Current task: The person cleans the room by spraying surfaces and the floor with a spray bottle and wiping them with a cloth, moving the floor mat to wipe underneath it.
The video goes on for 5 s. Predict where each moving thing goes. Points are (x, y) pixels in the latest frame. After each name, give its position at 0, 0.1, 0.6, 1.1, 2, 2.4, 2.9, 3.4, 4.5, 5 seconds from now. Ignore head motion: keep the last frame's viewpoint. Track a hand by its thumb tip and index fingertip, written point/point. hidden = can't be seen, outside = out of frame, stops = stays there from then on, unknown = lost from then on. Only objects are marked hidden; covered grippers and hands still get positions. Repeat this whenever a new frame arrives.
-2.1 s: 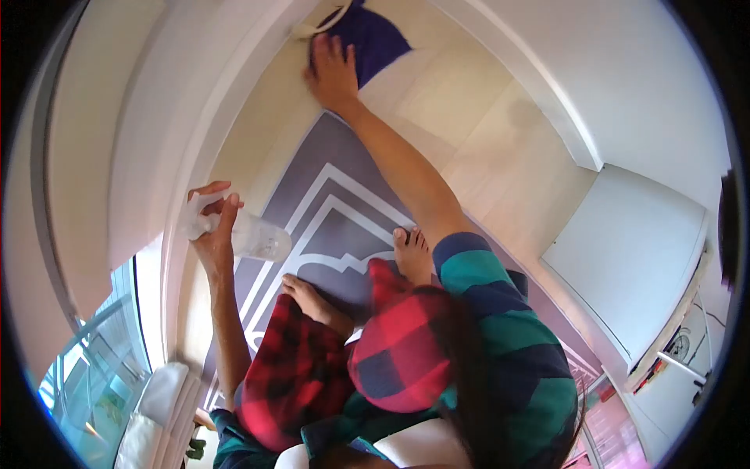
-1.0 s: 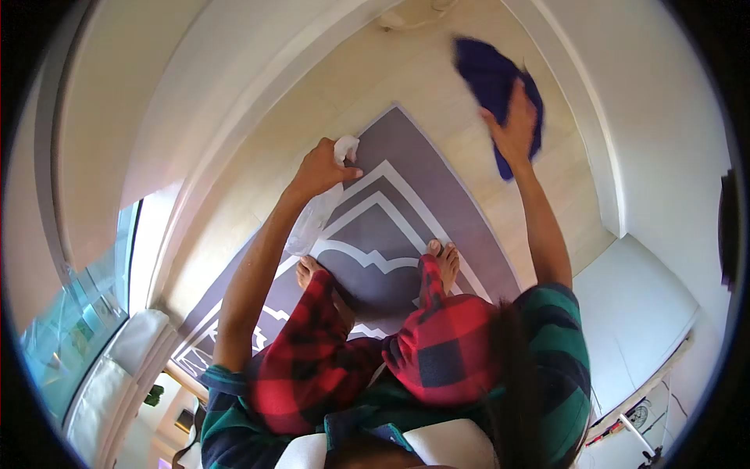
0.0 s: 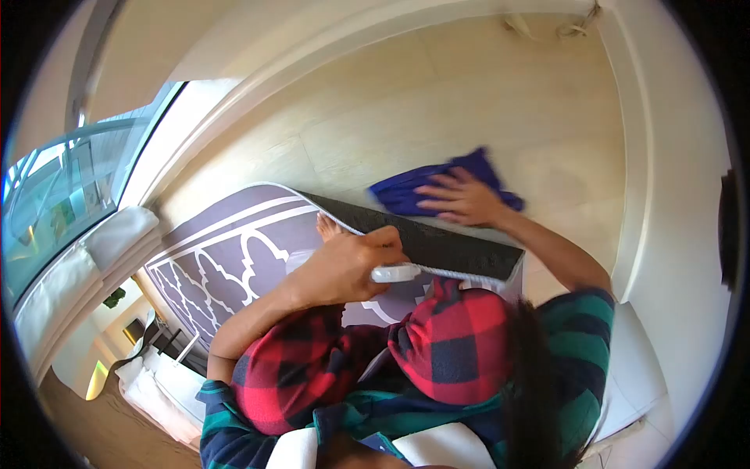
purple cleaning cloth: (441, 189) (519, 167) (594, 86) (530, 63) (563, 291) (556, 315) (620, 294) (623, 290) hidden (621, 313)
clear spray bottle with white nozzle: (375, 273) (373, 258) (391, 206) (396, 166) (608, 258) (610, 322) (626, 296) (623, 284) (624, 280) (618, 277)
gray patterned floor mat: (287, 246) (293, 238) (396, 246) (445, 213) (549, 449) stops
left hand: (381, 279)/(402, 264) (384, 264)/(408, 247) (406, 211)/(418, 195) (419, 150)/(423, 133) (611, 270)/(624, 269) (598, 334)/(610, 319) (621, 305)/(628, 299) (630, 281)/(635, 278) (633, 278)/(637, 273) (632, 276)/(639, 270)
right hand: (442, 218)/(422, 204) (520, 191)/(509, 167) (583, 47)/(588, 48) (504, 48)/(498, 33) (558, 284)/(574, 278) (565, 307)/(573, 312) (638, 293)/(638, 297) (630, 285)/(638, 283) (656, 288)/(661, 287) (635, 317)/(638, 319)

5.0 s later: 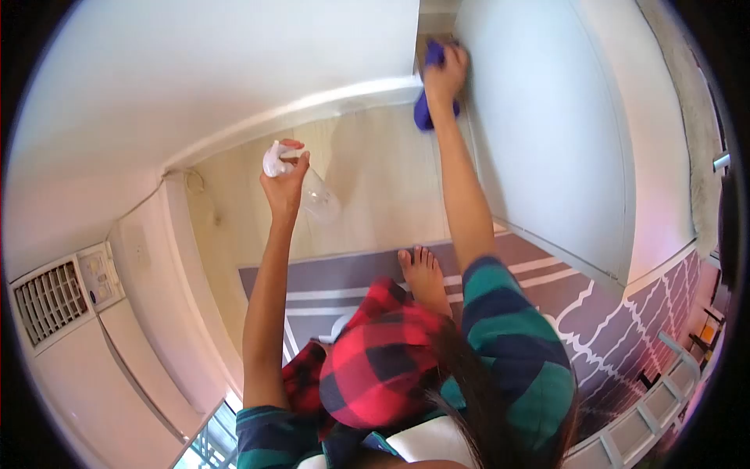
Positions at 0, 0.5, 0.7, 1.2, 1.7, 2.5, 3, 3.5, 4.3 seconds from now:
purple cleaning cloth: (432, 84) (442, 22) (452, 15) (430, 59) (444, 181) (447, 230) (462, 206) (569, 220) (608, 256)
clear spray bottle with white nozzle: (305, 184) (304, 185) (302, 187) (307, 183) (251, 217) (304, 282) (409, 267) (442, 366) (543, 261)
gray patterned floor mat: (568, 311) (568, 311) (568, 311) (568, 311) (568, 311) (568, 311) (590, 310) (630, 339) (561, 317)
left hand: (306, 153)/(297, 145) (304, 157)/(299, 151) (302, 157)/(298, 152) (314, 154)/(310, 148) (267, 197)/(261, 190) (316, 257)/(313, 250) (423, 271)/(419, 249) (452, 354)/(450, 348) (559, 271)/(552, 253)
right hand: (434, 54)/(438, 45) (416, 11)/outside (403, 14)/(406, 4) (423, 24)/(439, 15) (431, 165)/(434, 142) (441, 257)/(440, 234) (455, 234)/(450, 219) (574, 228)/(572, 220) (601, 274)/(602, 268)

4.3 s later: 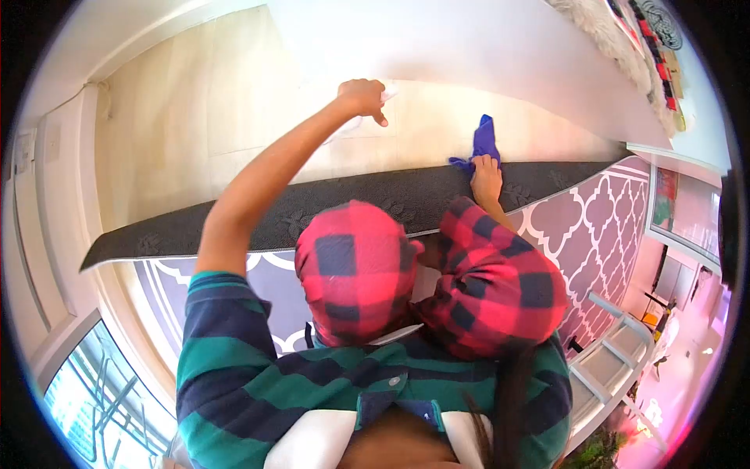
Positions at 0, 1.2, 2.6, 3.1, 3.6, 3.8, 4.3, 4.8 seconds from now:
purple cleaning cloth: (483, 148) (497, 117) (388, 122) (256, 167) (443, 133) (366, 117) (363, 117) (317, 116)
clear spray bottle with white nozzle: (361, 114) (361, 181) (356, 190) (356, 195) (360, 191) (359, 191) stops
gray patterned floor mat: (428, 223) (497, 220) (326, 280) (337, 286) (347, 280) stops
left hand: (385, 127)/(374, 107) (395, 173)/(396, 163) (406, 192)/(409, 185) (403, 199)/(407, 195) (408, 192)/(411, 188) (405, 191)/(410, 187) (405, 190)/(408, 184) (399, 187)/(404, 182)
right hand: (477, 170)/(476, 162) (530, 103)/(520, 104) (383, 156)/(376, 133) (269, 185)/(250, 185) (455, 162)/(436, 152) (356, 142)/(339, 126) (356, 143)/(339, 121) (299, 122)/(280, 114)

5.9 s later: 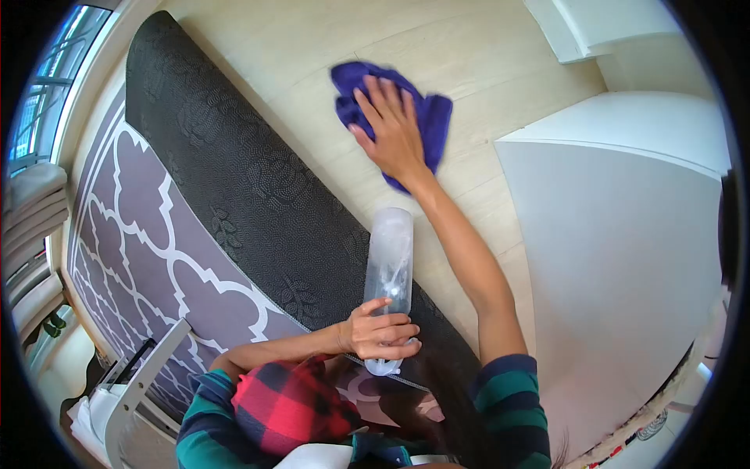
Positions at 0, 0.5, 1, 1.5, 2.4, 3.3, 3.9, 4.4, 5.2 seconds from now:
purple cleaning cloth: (393, 120) (487, 287) (429, 256) (511, 345) (519, 404) (522, 404) (512, 403) (508, 428) (499, 430)
clear spray bottle with white nozzle: (388, 284) (374, 306) (406, 330) (494, 411) (519, 440) (509, 416) (496, 436) outside (509, 441)
gray patterned floor mat: (264, 287) (332, 317) (332, 317) (332, 317) (332, 317) (432, 433) (458, 433) stops
left hand: (408, 339)/(415, 345) (383, 326)/(386, 337) (396, 326)/(410, 327) (496, 401)/(513, 404) (522, 437)/(526, 437) (503, 422)/(511, 412) (500, 431)/(507, 431) outside (515, 440)/(523, 438)
right hand: (353, 128)/(363, 89) (481, 277)/(500, 260) (409, 271)/(421, 248) (513, 345)/(528, 337) (524, 424)/(530, 409) (437, 444)/(433, 441) (505, 407)/(519, 400) (516, 425)/(518, 430) (491, 430)/(505, 425)

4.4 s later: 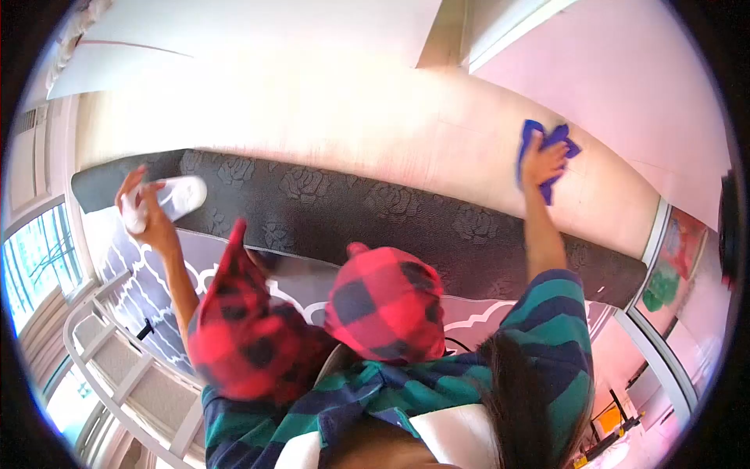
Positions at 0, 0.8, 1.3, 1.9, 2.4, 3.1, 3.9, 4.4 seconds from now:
purple cleaning cloth: (545, 157) (497, 162) (496, 162) (448, 83) hidden hidden (440, 85) (427, 144)
clear spray bottle with white nozzle: (165, 200) (388, 115) (406, 108) (251, 91) (243, 92) (242, 96) (248, 90) (404, 117)
left hand: (147, 184)/(141, 174) (412, 102)/(409, 74) (442, 99)/(432, 66) (254, 80)/(240, 62) (234, 85)/(217, 73) (229, 95)/(211, 87) (243, 73)/(232, 58) (413, 111)/(421, 86)
right hand: (536, 132)/(565, 143) (465, 170)/(491, 141) (464, 169)/(492, 142) (423, 53)/(436, 38) outside (442, 3)/outside (420, 68)/(437, 53) (399, 146)/(415, 118)

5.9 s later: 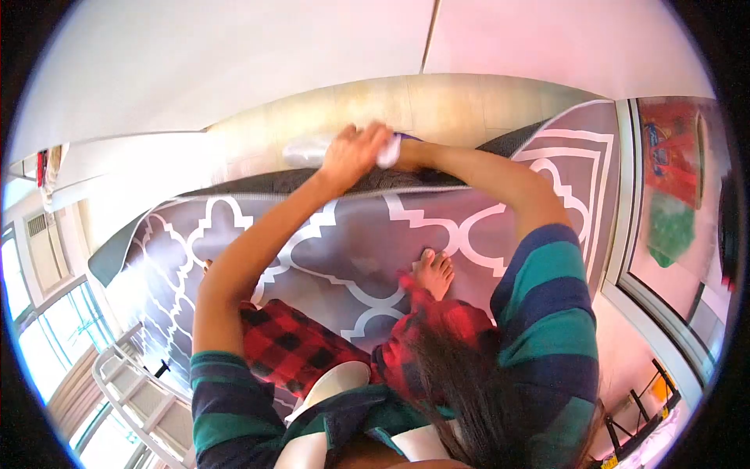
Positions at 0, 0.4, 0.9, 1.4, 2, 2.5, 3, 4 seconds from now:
purple cleaning cloth: (405, 141) (483, 98) (474, 165) (523, 107) (579, 243) (595, 223) (606, 204) (596, 68)
clear spray bottle with white nozzle: (334, 150) (337, 182) (323, 256) (305, 217) (393, 132) (546, 158) (589, 144) (618, 150)
gray patterned floor mat: (346, 246) (355, 259) (377, 311) (400, 269) (454, 259) (500, 295) (500, 295) (497, 192)
left hand: (372, 150)/(382, 137) (381, 208)/(390, 197) (365, 301)/(375, 296) (326, 260)/(344, 246) (435, 145)/(421, 145) (562, 185)/(547, 172) (594, 160)/(594, 139) (617, 146)/(621, 137)
right hand: (379, 172)/(354, 163) (472, 102)/(469, 74) (473, 204)/(441, 186) (506, 107)/(505, 82) (562, 232)/(583, 228) (572, 226)/(598, 206) (593, 214)/(605, 195) (585, 52)/(596, 38)

